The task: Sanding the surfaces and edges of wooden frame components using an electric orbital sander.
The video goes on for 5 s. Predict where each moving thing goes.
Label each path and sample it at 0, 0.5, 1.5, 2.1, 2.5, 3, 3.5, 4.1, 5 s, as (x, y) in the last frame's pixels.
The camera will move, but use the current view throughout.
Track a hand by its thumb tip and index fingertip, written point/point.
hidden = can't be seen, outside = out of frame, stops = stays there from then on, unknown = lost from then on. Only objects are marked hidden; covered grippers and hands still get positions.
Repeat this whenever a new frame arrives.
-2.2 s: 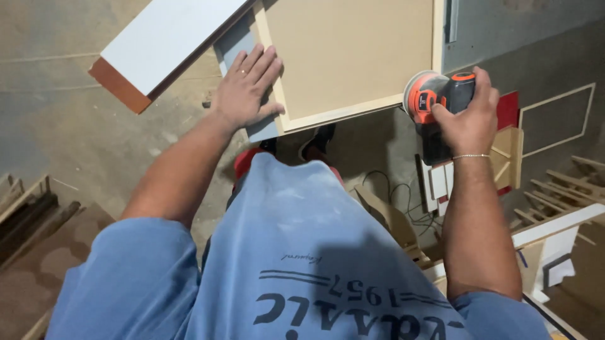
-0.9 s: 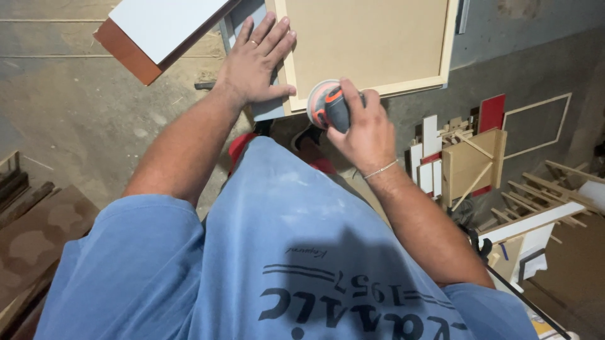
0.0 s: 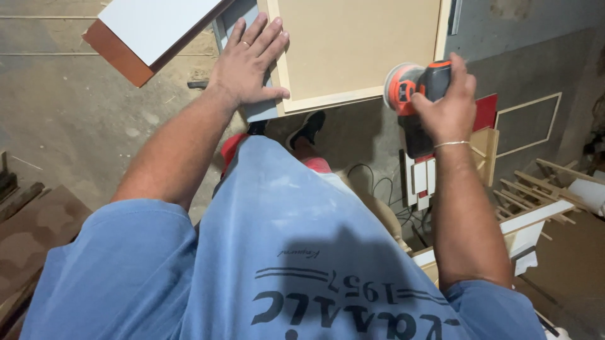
orange and black orbital sander: (416, 92) (339, 102) (414, 94) (399, 97) (330, 106) (364, 100) (442, 90) (446, 90) (340, 107)
right hand: (418, 97)/(453, 56) (338, 124)/(357, 76) (414, 102)/(452, 60) (400, 106)/(433, 62) (332, 130)/(345, 83) (357, 119)/(386, 73) (446, 93)/(488, 56) (452, 93)/(491, 55) (338, 128)/(355, 83)

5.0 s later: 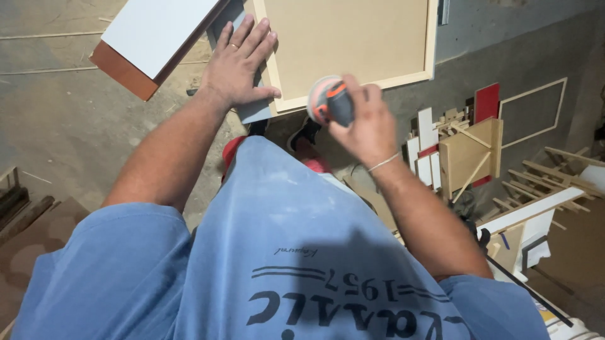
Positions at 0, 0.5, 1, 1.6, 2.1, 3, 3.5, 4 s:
orange and black orbital sander: (332, 102) (318, 107) (411, 89) (430, 92) (482, 68) (498, 51) (474, 67) (462, 74)
left hand: (281, 93)/(276, 32) (281, 93)/(274, 32) (279, 92)/(272, 31) (290, 93)/(279, 34) (273, 96)/(262, 77) (424, 85)/(421, 66) unknown
right hand: (332, 124)/(345, 77) (321, 134)/(327, 86) (413, 100)/(445, 54) (425, 110)/(444, 66) (478, 95)/(482, 50) (507, 63)/(492, 26) (492, 61)/(470, 48) (476, 75)/(455, 55)

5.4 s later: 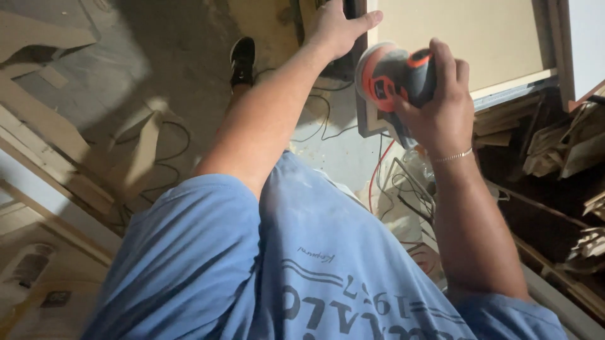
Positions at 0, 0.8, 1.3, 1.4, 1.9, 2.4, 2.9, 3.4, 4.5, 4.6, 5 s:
orange and black orbital sander: (395, 83) (406, 139) (396, 140) (409, 143) (408, 150) (491, 129) (524, 107) (533, 118) (552, 155) (552, 154) (554, 149)
long white and reddish-brown board stack: (582, 49) (582, 49) (582, 49) (582, 49) (582, 49) (582, 49) (582, 49) (582, 49) (515, 40) (499, 60) (479, 58)
right hand: (398, 100)/(433, 43) (397, 157)/(432, 117) (391, 162)/(419, 123) (400, 157)/(434, 123) (404, 171)/(424, 133) (487, 134)/(534, 102) (517, 122)/(561, 85) (521, 138)/(561, 102) (546, 168)/(578, 144) (550, 165)/(581, 140) (553, 164)/(590, 134)

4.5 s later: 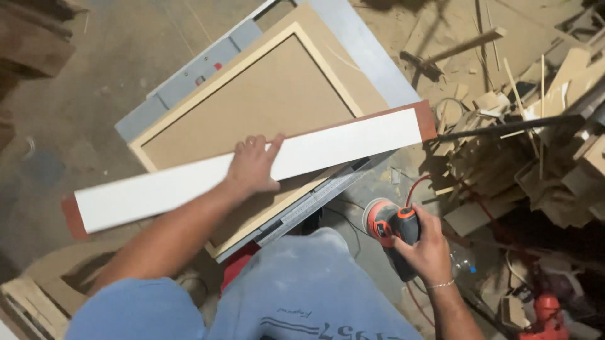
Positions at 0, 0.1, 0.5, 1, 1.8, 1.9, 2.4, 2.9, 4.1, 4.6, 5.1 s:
orange and black orbital sander: (392, 228) (389, 227) (368, 225) (333, 218) (287, 87) (283, 85) (257, 91) (281, 30) (250, 32) (246, 34) (210, 58)
long white and reddish-brown board stack: (253, 167) (254, 182) (252, 184) (245, 188) stops
left hand: (278, 186)/(280, 135) (278, 192)/(277, 144) (276, 194)/(268, 147) (246, 170)/(227, 140) (190, 140)/(163, 120) (188, 142)/(163, 119) (183, 143)/(160, 117) (195, 131)/(174, 106) (200, 132)/(183, 105) stops
right hand: (395, 243)/(415, 206) (394, 239)/(410, 202) (376, 240)/(388, 199) (339, 231)/(364, 188) (288, 93)/(302, 39) (283, 89)/(294, 38) (253, 90)/(268, 45) (274, 24)/outside (249, 34)/outside (245, 38)/outside (217, 69)/(207, 23)

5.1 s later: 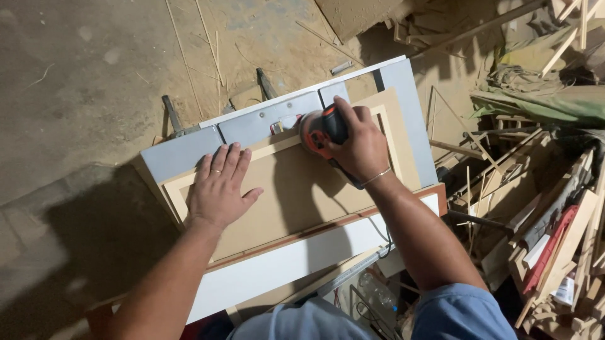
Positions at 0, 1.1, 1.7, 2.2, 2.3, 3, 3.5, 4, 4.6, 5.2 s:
orange and black orbital sander: (323, 132) (384, 116) (313, 138) (295, 153) (313, 145) (352, 133) (295, 154) (299, 157) (211, 184) (307, 153)
left hand: (261, 192)/(247, 153) (261, 193)/(247, 154) (259, 193)/(246, 152) (250, 200)/(243, 153) (259, 196)/(245, 151) (262, 195)/(246, 152) (236, 182)/(232, 157) (210, 213)/(176, 167) (202, 221)/(170, 167) (206, 219)/(173, 168)
right hand: (326, 146)/(337, 99) (383, 118)/(407, 81) (316, 153)/(328, 106) (295, 175)/(303, 128) (309, 168)/(321, 121) (353, 138)/(374, 98) (295, 167)/(308, 120) (302, 165)/(314, 118) (215, 208)/(210, 157) (305, 166)/(322, 121)

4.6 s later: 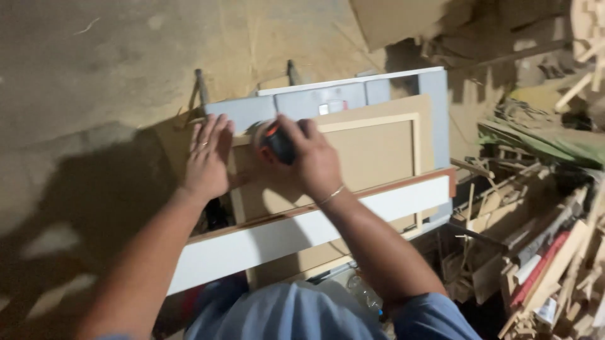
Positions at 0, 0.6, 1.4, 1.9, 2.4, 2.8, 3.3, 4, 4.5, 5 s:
orange and black orbital sander: (275, 143) (359, 132) (401, 130) (346, 132) (299, 133) (308, 133) (377, 130) (462, 156) (475, 260) (465, 272)
long white and reddish-brown board stack: (304, 230) (304, 230) (304, 230) (304, 230) (304, 230) (304, 230) (304, 230) (304, 230) (319, 208) (316, 180)
left hand: (247, 180)/(232, 124) (251, 179)/(233, 126) (250, 177)/(234, 126) (251, 178)/(235, 125) (249, 178)/(235, 123) (249, 175)/(234, 124) (250, 175)/(234, 125) (273, 184)/(253, 140) (333, 239)/(348, 197) (322, 227)/(334, 184)
right hand: (273, 166)/(280, 117) (354, 144)/(378, 105) (399, 130)/(428, 100) (342, 143)/(365, 103) (294, 153)/(307, 107) (300, 153)/(316, 110) (372, 138)/(398, 103) (467, 156)/(502, 136) (482, 262)/(517, 251) (467, 276)/(493, 260)

